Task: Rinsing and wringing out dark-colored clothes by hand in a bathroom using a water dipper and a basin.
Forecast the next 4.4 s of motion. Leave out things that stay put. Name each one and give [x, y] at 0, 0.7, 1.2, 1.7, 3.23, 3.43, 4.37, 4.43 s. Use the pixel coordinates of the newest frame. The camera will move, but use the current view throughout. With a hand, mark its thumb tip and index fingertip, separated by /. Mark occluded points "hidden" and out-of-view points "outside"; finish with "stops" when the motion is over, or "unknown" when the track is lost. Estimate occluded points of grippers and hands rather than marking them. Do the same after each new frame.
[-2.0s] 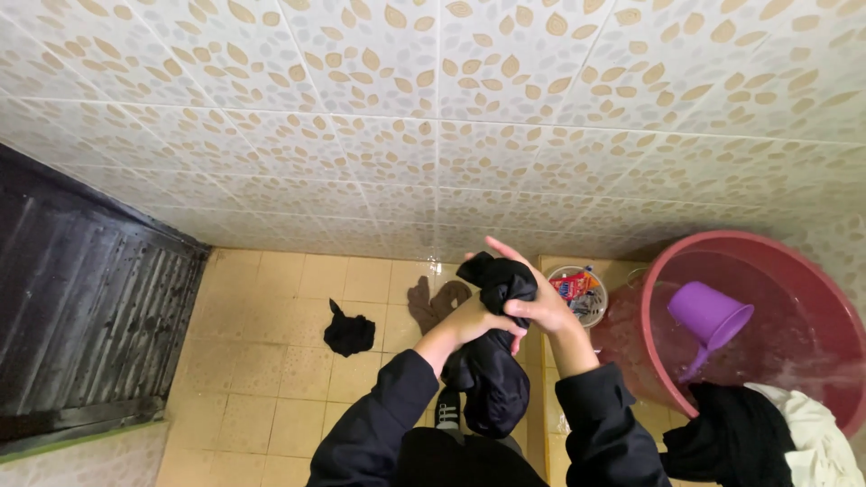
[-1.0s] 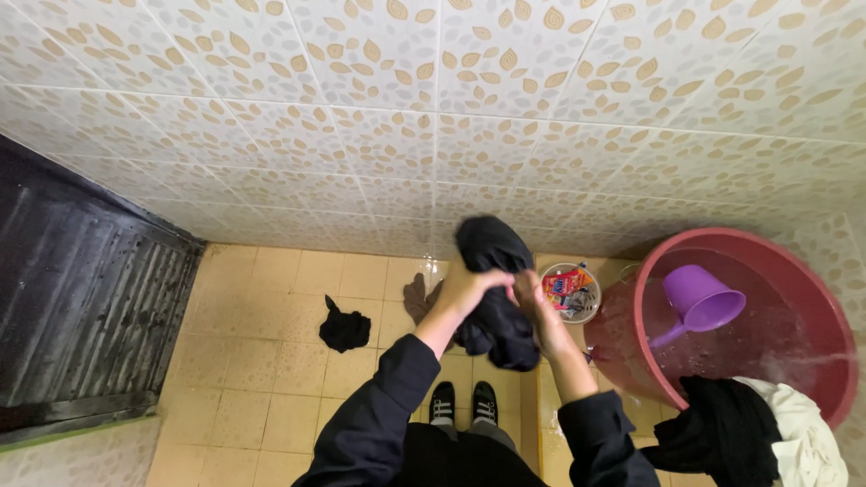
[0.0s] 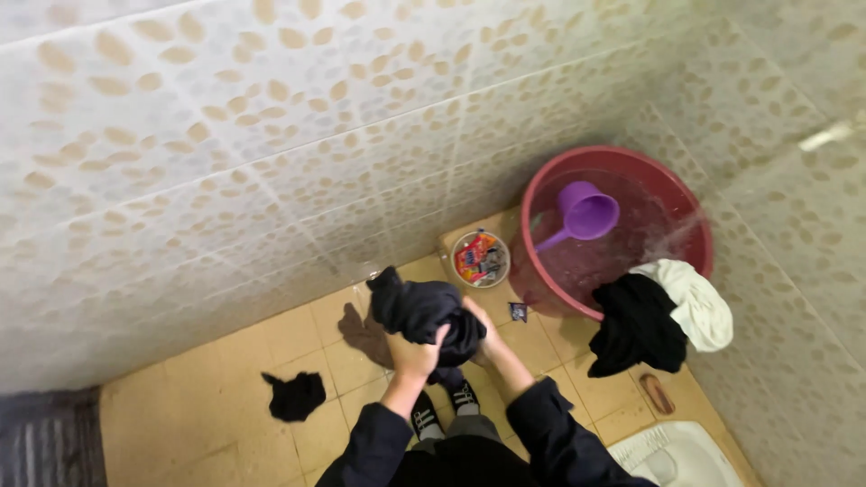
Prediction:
large black garment: [428, 317] [676, 353] [654, 305] [661, 289] stops
purple plastic water dipper: [587, 212] [587, 212] [587, 212] [587, 212] [631, 233] [623, 229] [578, 209] [568, 205]
left hand: [447, 317]/[421, 294] [601, 377]/[607, 372] [526, 370]/[532, 374] [498, 371]/[505, 371] [461, 370]/[471, 372] [454, 367]/[463, 365] [442, 382]/[449, 382] [439, 385]/[447, 385]
right hand: [464, 318]/[456, 302] [660, 363]/[701, 345] [635, 319]/[663, 309] [596, 259]/[604, 258] [645, 256]/[642, 264] [632, 237]/[640, 257] [584, 227]/[589, 237] [582, 223]/[587, 234]

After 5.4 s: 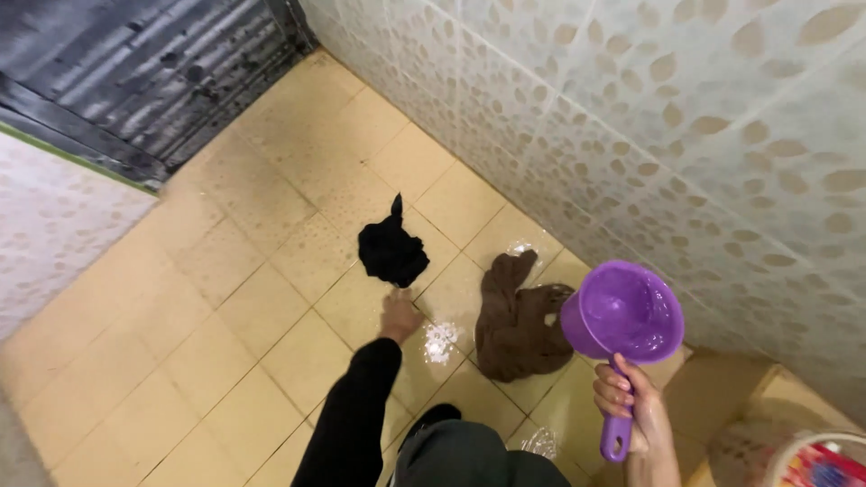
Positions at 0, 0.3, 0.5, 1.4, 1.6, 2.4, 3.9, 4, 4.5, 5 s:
small black cloth: [392, 252] [377, 255] [372, 254] [741, 275] [796, 278] hidden hidden hidden [773, 374] [736, 347]
purple plastic water dipper: [622, 313] [604, 329] [610, 341] outside outside outside hidden hidden hidden outside
left hand: [430, 312]/[420, 297] [413, 275]/[371, 244] [384, 273]/[361, 262] [677, 281]/[626, 287] [703, 339]/[667, 326] [745, 334]/[721, 318] outside outside [627, 291]/[611, 304] [605, 272]/[621, 293]
right hand: [619, 359]/[625, 370] [602, 375]/[606, 376] [605, 387]/[613, 397] [861, 468]/[856, 468] outside outside outside outside outside outside

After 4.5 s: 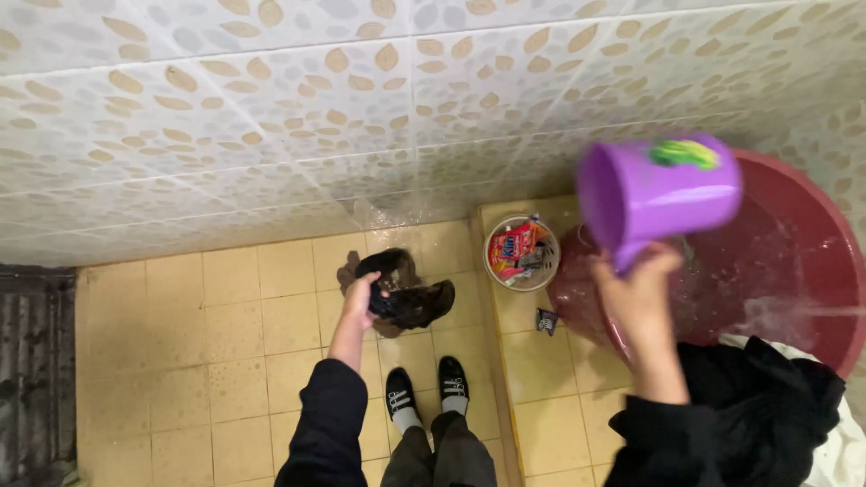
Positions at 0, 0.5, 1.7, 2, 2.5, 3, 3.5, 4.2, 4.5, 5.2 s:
small black cloth: [403, 291] [368, 310] [385, 248] [392, 244] [377, 251] hidden hidden [398, 297] [392, 294] [409, 300]
purple plastic water dipper: [659, 189] [662, 268] [434, 252] [428, 239] [419, 242] [416, 246] [422, 246] [421, 245] [415, 243] [407, 239]
left hand: [378, 273]/[382, 279] [355, 283]/[372, 281] [405, 234]/[408, 245] [409, 257]/[405, 263] [398, 250]/[388, 253] [396, 245]/[397, 253] [395, 266]/[398, 256] [383, 261]/[391, 262] [402, 272]/[407, 257] [416, 269]/[403, 253]
right hand: [585, 255]/[635, 245] [613, 265]/[615, 285] [441, 303]/[447, 306] [433, 289]/[439, 296] [427, 292]/[432, 304] [421, 296]/[432, 311] [422, 300]/[445, 306] [424, 302]/[447, 303] [423, 303]/[446, 304] [431, 312]/[447, 306]

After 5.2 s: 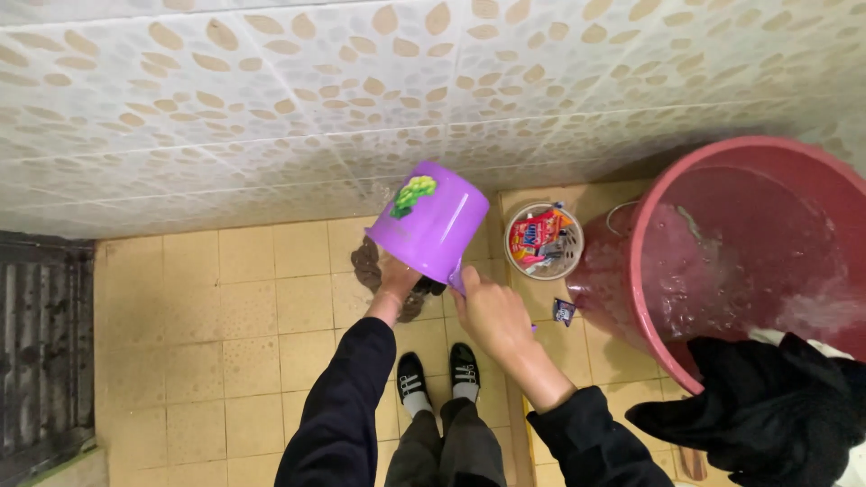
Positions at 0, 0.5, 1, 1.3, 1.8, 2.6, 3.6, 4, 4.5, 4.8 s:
small black cloth: [428, 284] [421, 276] [406, 288] [412, 279] [416, 272] [391, 247] [388, 263] [401, 299] [384, 277] [403, 295]
purple plastic water dipper: [430, 221] [742, 227] [705, 275] [720, 263] [496, 257] [445, 251] [437, 253] [430, 255] stops
left hand: [436, 253]/[423, 236] [426, 275]/[409, 277] [376, 257]/[407, 272] [415, 273]/[413, 260] [412, 240]/[407, 255] [405, 261]/[406, 264] [399, 269]/[397, 264] [390, 249]/[417, 266] [397, 254]/[400, 254] [401, 263]/[382, 256]
right hand: [454, 296]/[470, 290] [668, 298]/[702, 282] [684, 301]/[693, 306] [693, 323]/[694, 334] [501, 330]/[509, 333] [450, 317]/[468, 312] [444, 322]/[464, 311] stops

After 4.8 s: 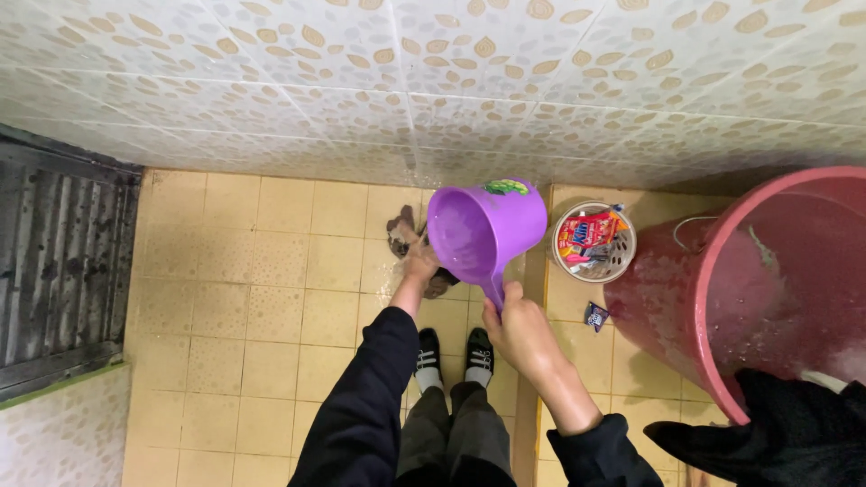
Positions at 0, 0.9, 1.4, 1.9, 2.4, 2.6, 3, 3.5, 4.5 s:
small black cloth: [440, 271] [443, 264] [458, 259] [475, 253] [465, 255] [468, 256] [474, 255] [440, 267] hidden
purple plastic water dipper: [484, 230] [478, 211] [476, 220] [847, 293] [770, 302] [799, 306] [670, 270] [499, 263] [479, 251]
left hand: [445, 238]/[424, 228] [447, 247]/[444, 240] [473, 261]/[480, 246] [458, 275]/[479, 245] [447, 279]/[469, 253] [451, 275]/[469, 256] [457, 269]/[473, 252] [456, 245]/[453, 249] [457, 265]/[457, 254]
right hand: [484, 308]/[502, 297] [479, 301]/[497, 296] [498, 304]/[507, 300] [725, 328]/[761, 324] [738, 327]/[751, 332] [751, 343]/[757, 356] [643, 350]/[648, 351] [501, 338]/[511, 330] [486, 323]/[503, 310]

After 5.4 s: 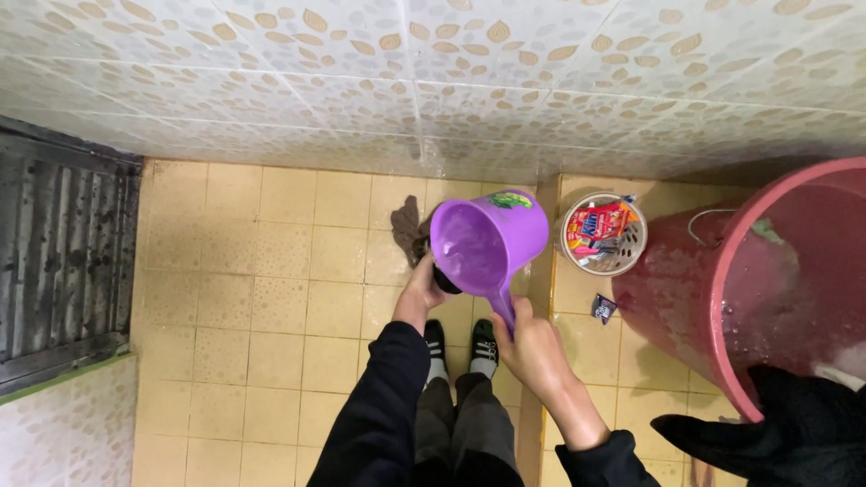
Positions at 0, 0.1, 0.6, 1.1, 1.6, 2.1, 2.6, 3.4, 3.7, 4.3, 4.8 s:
small black cloth: [444, 279] [446, 282] [452, 275] [459, 267] [472, 219] [472, 248] [454, 244] [450, 286] [455, 285] [446, 277] [442, 266]
purple plastic water dipper: [487, 242] [488, 241] [484, 224] [490, 199] [617, 217] [756, 307] [802, 305] [520, 258] [515, 249] [501, 241] [497, 233]
left hand: [442, 240]/[458, 255] [441, 238]/[462, 260] [449, 222]/[469, 240] [461, 202]/[478, 214] [465, 188]/[477, 193] [451, 203]/[496, 227] [452, 198]/[449, 233] [480, 265]/[484, 274] [472, 259]/[478, 247] [436, 225]/[456, 230] [457, 236]/[455, 238]
right hand: [493, 321]/[510, 308] [494, 319]/[512, 307] [487, 306]/[506, 299] [499, 295]/[510, 289] [591, 306]/[594, 299] [717, 327]/[712, 344] [762, 350]/[767, 367] [532, 334]/[537, 336] [519, 326]/[522, 324] [505, 321]/[514, 324] [499, 318]/[514, 316]

